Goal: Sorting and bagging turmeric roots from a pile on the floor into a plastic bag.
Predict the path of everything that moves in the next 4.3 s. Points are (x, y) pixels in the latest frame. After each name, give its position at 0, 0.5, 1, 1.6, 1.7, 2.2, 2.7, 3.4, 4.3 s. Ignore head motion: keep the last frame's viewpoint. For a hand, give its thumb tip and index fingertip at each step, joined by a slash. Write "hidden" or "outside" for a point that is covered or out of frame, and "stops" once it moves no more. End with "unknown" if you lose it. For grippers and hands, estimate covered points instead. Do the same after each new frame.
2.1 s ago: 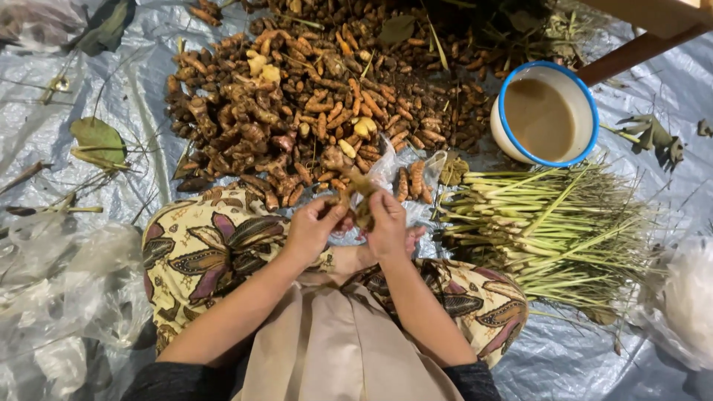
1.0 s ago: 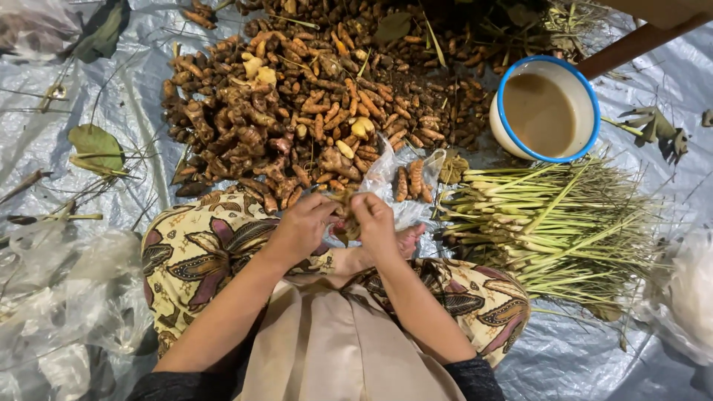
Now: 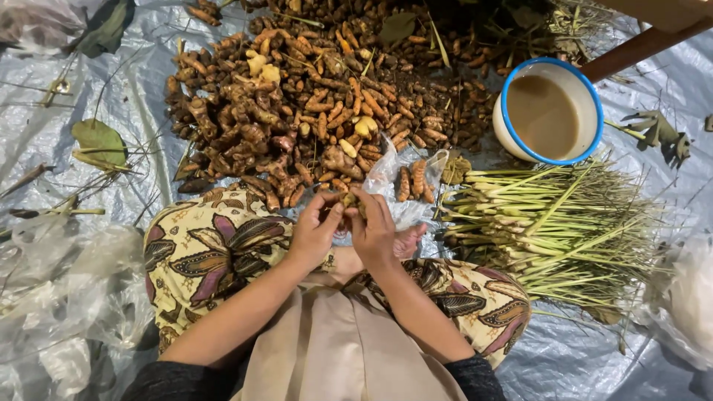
olive-brown scrubbing cloth: (350, 202) (344, 196) (356, 211) (354, 214) (356, 209) (350, 208) (366, 207) (356, 209) (353, 213)
left hand: (343, 208)/(346, 202) (343, 204)/(343, 199) (348, 218)/(349, 200) (344, 219)/(346, 232) (351, 224)/(353, 234) (351, 216)/(344, 239) (344, 218)/(331, 225) (345, 203)/(337, 193) (352, 218)/(335, 170)
right hand: (349, 209)/(352, 188) (346, 202)/(344, 189) (360, 198)/(354, 207) (355, 195)/(350, 196) (367, 196)/(359, 198) (358, 200)/(353, 210) (377, 187)/(370, 206) (368, 197)/(358, 206) (361, 196)/(358, 218)

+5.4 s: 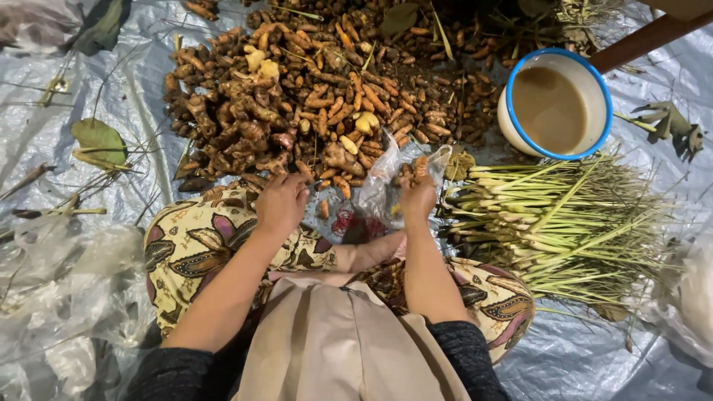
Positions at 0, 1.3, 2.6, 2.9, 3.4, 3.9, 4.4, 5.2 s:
olive-brown scrubbing cloth: (401, 200) (334, 190) (375, 196) (361, 194) (375, 194) (340, 191) (357, 196) (358, 198)
orange turmeric root: hidden (327, 195) (360, 203) (354, 206) (360, 203) (333, 192) (341, 196) (339, 202)
left hand: (309, 194)/(305, 180) (330, 200)/(331, 212) (351, 211)/(360, 204) (347, 211)/(353, 224) (356, 215)/(359, 197) (337, 194)/(345, 194) (341, 191)/(346, 194) (363, 213)/(348, 198)
right hand: (400, 183)/(413, 185) (336, 197)/(330, 173) (393, 178)/(383, 181) (363, 182)/(357, 190) (386, 174)/(374, 186) (348, 190)/(352, 209) (352, 193)/(352, 180) (358, 189)/(346, 188)

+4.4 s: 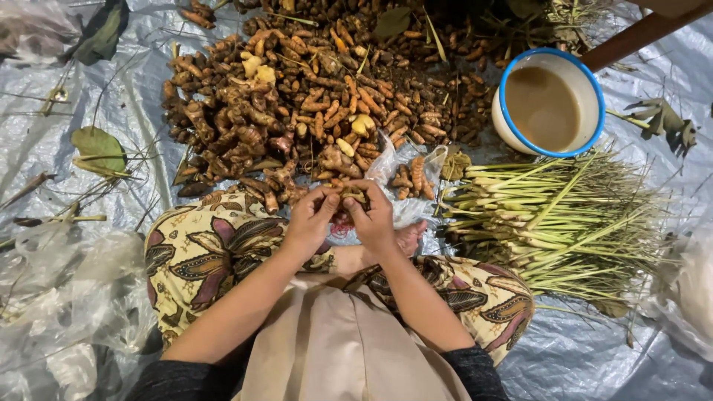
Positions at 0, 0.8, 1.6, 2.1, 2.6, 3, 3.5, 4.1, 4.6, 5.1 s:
olive-brown scrubbing cloth: (353, 197) (354, 199) (357, 198) (354, 197) (346, 195) (360, 201) (351, 198) (427, 193) (434, 191) (437, 180)
orange turmeric root: (338, 197) (335, 204) (340, 196) (333, 200) (328, 196) (341, 210) (332, 203) (425, 165) (433, 178) (433, 178)
left hand: (337, 193)/(342, 196) (360, 214)/(344, 199) (347, 206)/(345, 197) (333, 197)/(333, 205) (329, 194)/(327, 192) (351, 218)/(348, 204) (330, 203)/(336, 201) (333, 206)/(337, 194) (321, 204)/(325, 199) (332, 199)/(330, 185)
right hand: (348, 195)/(347, 181) (354, 190)/(342, 189) (347, 192)/(350, 188) (342, 192)/(341, 184) (323, 209)/(335, 175) (347, 190)/(350, 193) (340, 198)/(347, 188) (445, 166)/(441, 171) (450, 172)/(452, 182) (456, 168)/(454, 158)

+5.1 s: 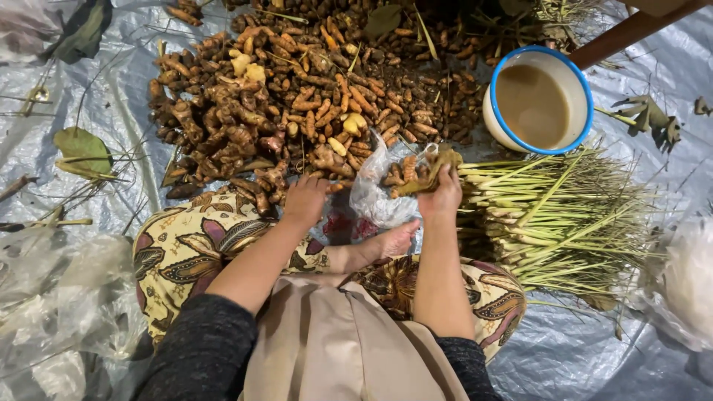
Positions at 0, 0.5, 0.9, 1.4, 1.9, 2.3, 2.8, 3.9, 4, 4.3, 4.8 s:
olive-brown scrubbing cloth: (430, 178) (328, 195) (353, 195) (323, 208) (334, 203) (341, 193) (350, 198) (339, 196) (339, 200) (341, 193) (341, 193)
bright orange turmeric root: (333, 186) (323, 201) (348, 206) (315, 188) (327, 208) (331, 206) (333, 197) (320, 202) (325, 205) (326, 205) (316, 183)
left hand: (325, 199)/(323, 185) (327, 206)/(330, 200) (339, 218)/(345, 205) (314, 189)/(313, 194) (332, 227)/(332, 230) (318, 208)/(330, 198) (324, 200)/(333, 207) (322, 201)/(324, 199) (325, 203)/(327, 200) (332, 216)/(323, 194) (322, 195)/(312, 173)
right hand: (449, 166)/(447, 156) (328, 194)/(325, 175) (355, 178)/(346, 185) (317, 215)/(317, 207) (331, 190)/(338, 190) (341, 182)/(334, 183) (359, 174)/(353, 188) (329, 192)/(335, 188) (335, 188)/(339, 193) (330, 192)/(332, 192) (330, 190)/(333, 193)

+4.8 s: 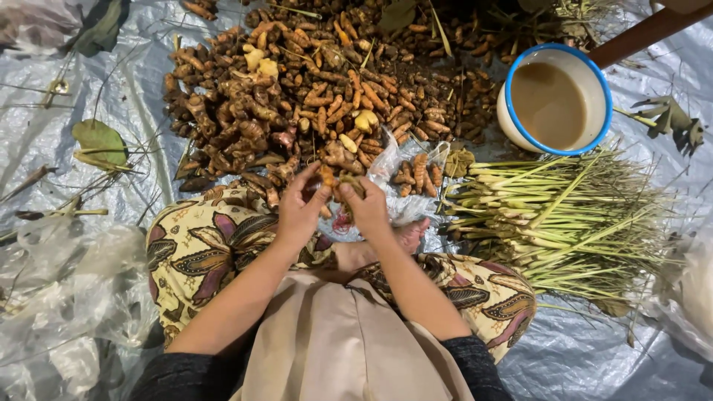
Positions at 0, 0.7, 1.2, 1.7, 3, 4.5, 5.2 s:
olive-brown scrubbing cloth: (350, 188) (351, 203) (350, 195) (344, 198) (417, 173) (365, 196) (331, 208)
bright orange turmeric root: (326, 177) (342, 200) (325, 183) (338, 191) (403, 167) stops
slender turmeric root: hidden hidden hidden hidden hidden (344, 197) (321, 187)
left hand: (331, 190)/(322, 167) (347, 210)/(339, 182) (324, 189)/(324, 173) (334, 202)/(337, 185) (311, 184)/(310, 176) (334, 204)/(338, 193) (320, 191)/(323, 190)
right hand: (340, 185)/(342, 188) (349, 173)/(346, 185) (338, 186)/(341, 191) (337, 194)/(331, 177) (402, 165)/(412, 162) (372, 168)/(362, 174) (326, 203)/(325, 187)

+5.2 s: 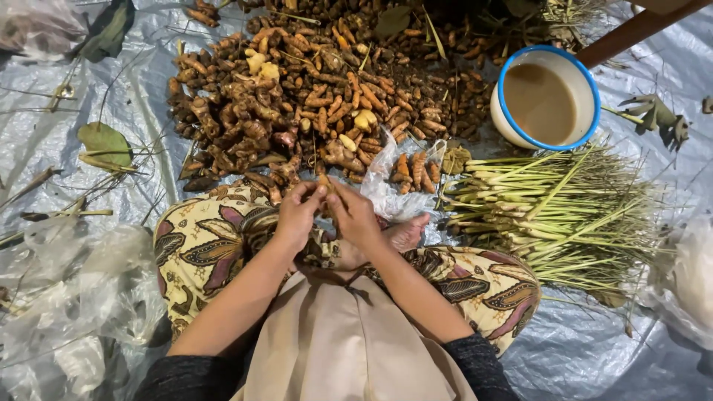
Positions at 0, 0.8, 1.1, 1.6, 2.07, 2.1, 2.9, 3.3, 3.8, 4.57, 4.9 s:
olive-brown scrubbing cloth: (335, 200) (325, 185) (329, 179) (339, 191) (338, 192) (338, 192) (345, 195) (337, 197) (405, 180) (397, 173) (339, 196)
slender turmeric root: (324, 182) (314, 187) (315, 183) (321, 193) (328, 192) (328, 191) (334, 197) (328, 200) (420, 162) (426, 169) (429, 172)
left hand: (324, 186)/(326, 186) (310, 204)/(314, 191) (306, 188)/(310, 183) (312, 190)/(317, 201) (325, 194)/(326, 195) (327, 193)/(326, 190) (332, 196)/(332, 195) (335, 205)/(329, 191) (332, 202)/(328, 188) (336, 198)/(332, 195) (332, 200)/(332, 206)
right hand: (330, 196)/(329, 181) (313, 178)/(315, 172) (338, 156)/(325, 164) (343, 173)/(336, 184) (337, 178)/(333, 183) (337, 179)/(333, 182) (339, 180)/(340, 187) (330, 191)/(336, 187) (415, 159)/(413, 164) (401, 156)/(398, 158) (335, 187)/(336, 180)

